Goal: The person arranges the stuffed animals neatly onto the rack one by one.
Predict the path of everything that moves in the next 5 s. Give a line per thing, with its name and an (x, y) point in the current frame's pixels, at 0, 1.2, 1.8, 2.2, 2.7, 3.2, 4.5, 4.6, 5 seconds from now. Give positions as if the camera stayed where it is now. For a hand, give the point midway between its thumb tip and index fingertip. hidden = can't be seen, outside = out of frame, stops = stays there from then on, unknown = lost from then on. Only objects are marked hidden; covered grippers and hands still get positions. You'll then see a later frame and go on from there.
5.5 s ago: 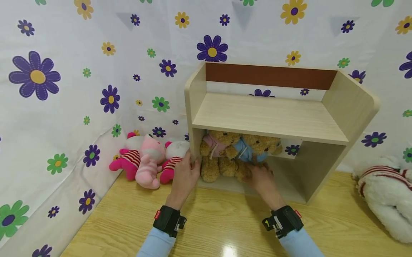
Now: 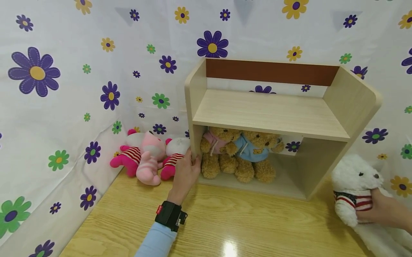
white teddy bear in striped sweater: (362, 202) (362, 202) (356, 208) (329, 197) (308, 183) (299, 172) (289, 156) stops
right hand: (343, 193) (342, 199) (327, 200) (306, 191) (286, 177) (279, 169) (276, 150) stops

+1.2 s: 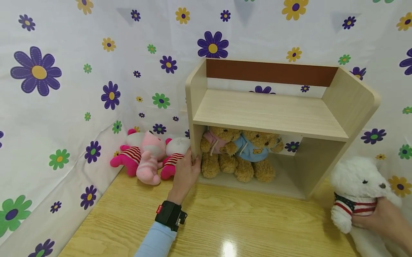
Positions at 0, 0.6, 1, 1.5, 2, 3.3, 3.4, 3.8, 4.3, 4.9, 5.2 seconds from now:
white teddy bear in striped sweater: (360, 202) (354, 207) (328, 196) (307, 182) (299, 172) (289, 156) stops
right hand: (340, 199) (326, 199) (305, 191) (286, 176) (279, 168) (275, 150) (275, 149) (273, 151) (274, 157) (267, 174) (267, 171)

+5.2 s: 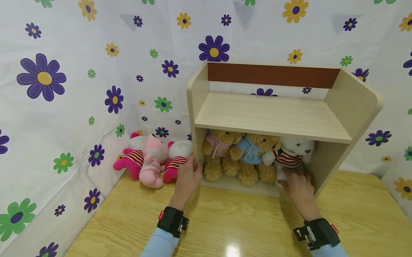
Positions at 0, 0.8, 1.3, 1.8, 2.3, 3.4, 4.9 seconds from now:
left hand: (195, 157) (194, 159) (163, 160) (151, 164) (147, 167) (150, 171) (143, 171)
right hand: (270, 174) (300, 177) (324, 163) (320, 158) (320, 161) (313, 156) (312, 160)

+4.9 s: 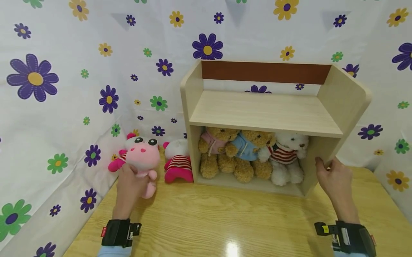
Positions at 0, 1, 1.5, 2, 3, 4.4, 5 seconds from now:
light pink big-eyed hippo plush: (143, 163) (214, 116) (248, 66) (252, 70) (263, 72) (311, 74) (312, 72)
left hand: (140, 170) (208, 137) (230, 96) (235, 83) (246, 94) (293, 118) (293, 122)

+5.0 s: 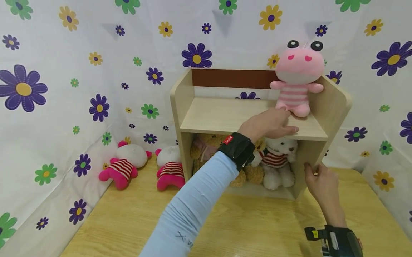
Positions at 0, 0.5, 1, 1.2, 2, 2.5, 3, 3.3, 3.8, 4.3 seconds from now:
left hand: (281, 127) (287, 123) (302, 121) (303, 122) (215, 202) (168, 172) (173, 174) (172, 175) stops

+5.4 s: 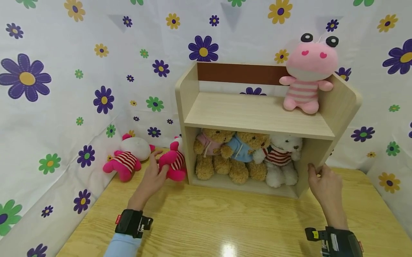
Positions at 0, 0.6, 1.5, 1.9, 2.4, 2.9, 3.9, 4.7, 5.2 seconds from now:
pink and white panda plush with yellow glasses: (174, 159) (171, 164) (171, 165) (170, 166) (170, 167) (170, 166) (148, 143) (204, 109) (243, 68)
left hand: (161, 156) (157, 161) (169, 160) (168, 161) (169, 160) (168, 162) (149, 147) (195, 127) (235, 79)

